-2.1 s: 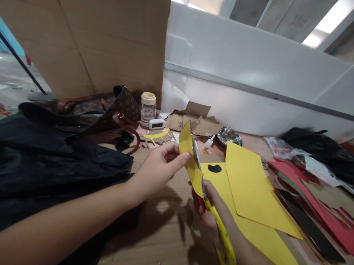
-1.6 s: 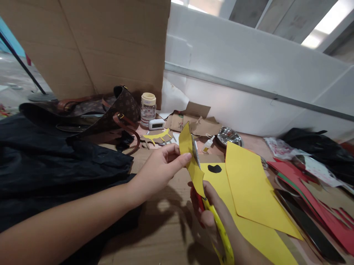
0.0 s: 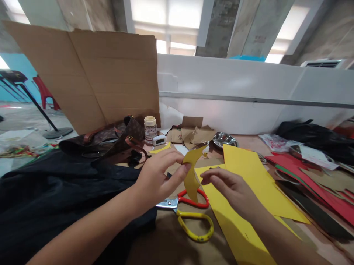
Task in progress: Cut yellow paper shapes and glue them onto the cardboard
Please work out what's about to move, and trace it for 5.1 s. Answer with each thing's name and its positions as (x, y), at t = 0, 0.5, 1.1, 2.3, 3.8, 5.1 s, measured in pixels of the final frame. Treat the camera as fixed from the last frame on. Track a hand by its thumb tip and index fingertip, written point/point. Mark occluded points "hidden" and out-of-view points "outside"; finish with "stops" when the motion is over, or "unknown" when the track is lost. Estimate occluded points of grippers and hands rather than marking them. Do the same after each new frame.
curved yellow and black cutout: (191, 168) (185, 158) (189, 182) (190, 175) (190, 177) (189, 173)
left hand: (188, 164)/(189, 170) (185, 164)/(183, 162) (180, 188)/(182, 186) (185, 182)/(183, 164) (180, 170)/(183, 168) (179, 172)/(183, 170)
right hand: (206, 176)/(200, 179) (189, 150)/(190, 152) (190, 180)/(188, 175) (198, 176)/(196, 171) (199, 175)/(204, 182) (196, 194)/(191, 185)

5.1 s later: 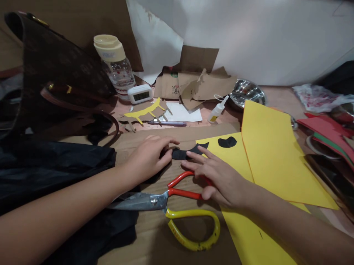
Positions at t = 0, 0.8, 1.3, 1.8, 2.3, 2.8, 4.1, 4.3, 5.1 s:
scissors with red and yellow handles: (167, 202) (165, 215) (165, 215) (165, 215) (165, 215) (165, 215) (165, 215) (163, 219) outside
curved yellow and black cutout: (187, 154) (184, 153) (183, 146) (183, 146) (185, 146) (186, 147) (185, 146) (185, 146) (195, 160)
left hand: (171, 151)/(178, 144) (171, 149)/(179, 144) (166, 140)/(170, 137) (168, 141)/(170, 137) (169, 142)/(172, 137) (170, 145)/(173, 138) (166, 144)/(173, 137) (167, 142)/(173, 134) (184, 216)/(192, 202)
right hand: (198, 198)/(190, 174) (210, 160)/(203, 157) (250, 115)/(242, 125) (230, 126)/(227, 136) (228, 153)/(220, 152) outside outside (202, 254)/(174, 220) (185, 150)/(176, 140)

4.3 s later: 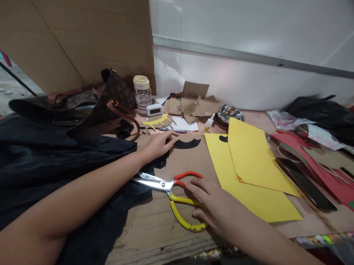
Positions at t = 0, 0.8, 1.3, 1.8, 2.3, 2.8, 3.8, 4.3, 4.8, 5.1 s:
scissors with red and yellow handles: (171, 188) (173, 184) (173, 184) (171, 188) (179, 187) (187, 173) (137, 187) stops
curved yellow and black cutout: (186, 144) (193, 142) (192, 154) (188, 144) (188, 149) (191, 146) (225, 187) (211, 198) (178, 211) (183, 200)
yellow paper sheet with black patch: (243, 188) (243, 188) (243, 188) (243, 188) (243, 188) (243, 188) (241, 186) (231, 191) (216, 196) (219, 198)
left hand: (174, 141)/(178, 137) (188, 162)/(192, 162) (190, 148)/(188, 151) (191, 136)/(185, 142) (192, 141)/(194, 137) (191, 145)/(197, 138) (227, 188)/(228, 176) (214, 198)/(215, 184) (186, 204)/(195, 193) (190, 186)/(194, 185)
right hand: (198, 209)/(180, 186) (188, 139)/(182, 135) (184, 142)/(180, 129) (193, 204)/(185, 194) (190, 203)/(177, 192) (191, 182)/(183, 165) (247, 183)/(248, 165) (239, 196)/(235, 171) (236, 205)/(230, 179) (215, 187)/(210, 161)

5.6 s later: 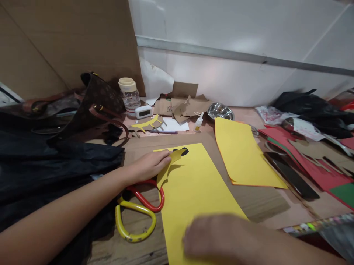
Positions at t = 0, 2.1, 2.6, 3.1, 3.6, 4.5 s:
yellow paper sheet with black patch: (196, 199) (241, 164) stops
small glue bottle with yellow label: (199, 123) (199, 122) (184, 160) (185, 165) (182, 166) (195, 146)
small white glue cap with loop: (201, 114) (201, 114) (174, 152) (173, 161) (168, 168) hidden
left hand: (172, 159)/(174, 162) (170, 158)/(172, 151) (169, 153)/(171, 137) (165, 162)/(171, 158) (168, 164)/(161, 170) (152, 147)/(147, 151)
right hand: (204, 232)/(190, 209) (193, 121)/(194, 119) (181, 162)/(174, 155) (180, 167)/(176, 163) (179, 171)/(175, 163) (196, 143)/(196, 143)

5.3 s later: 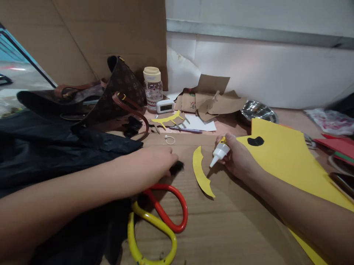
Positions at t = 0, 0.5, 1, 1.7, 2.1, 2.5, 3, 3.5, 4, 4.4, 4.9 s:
small glue bottle with yellow label: (221, 151) (230, 143) (233, 148) (220, 145) (223, 151) (222, 156) (219, 158) (218, 158) (218, 160) (218, 161) (223, 169)
left hand: (165, 170)/(169, 167) outside unknown
right hand: (225, 131)/(219, 142) (238, 125)/(234, 140) (242, 128)/(235, 145) (222, 139)/(219, 143) (216, 145)/(216, 150) (216, 147)/(212, 158) (210, 150)/(209, 161) (211, 151)/(209, 161) (210, 154)/(208, 162) (210, 156)/(209, 164) (212, 174)/(209, 169)

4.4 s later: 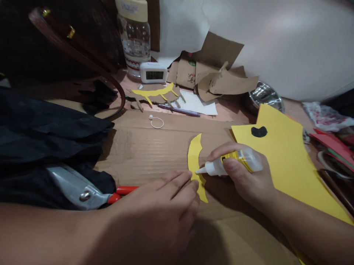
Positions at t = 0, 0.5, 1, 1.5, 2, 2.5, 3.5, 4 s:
small glue bottle with yellow label: (230, 163) (238, 177) (236, 175) (251, 181) (241, 182) (243, 186) (246, 193) (248, 200)
left hand: (198, 225)/(198, 196) (199, 222)/(199, 190) (197, 212)/(195, 196) (190, 187)/(191, 178) (190, 199)/(195, 192) stops
right hand: (220, 155)/(212, 164) (219, 182)/(212, 171) (213, 176)/(211, 170) (235, 183)/(221, 177) (213, 184)/(217, 185) (217, 189)/(215, 183) (217, 197)/(215, 191) (217, 205)/(215, 195)

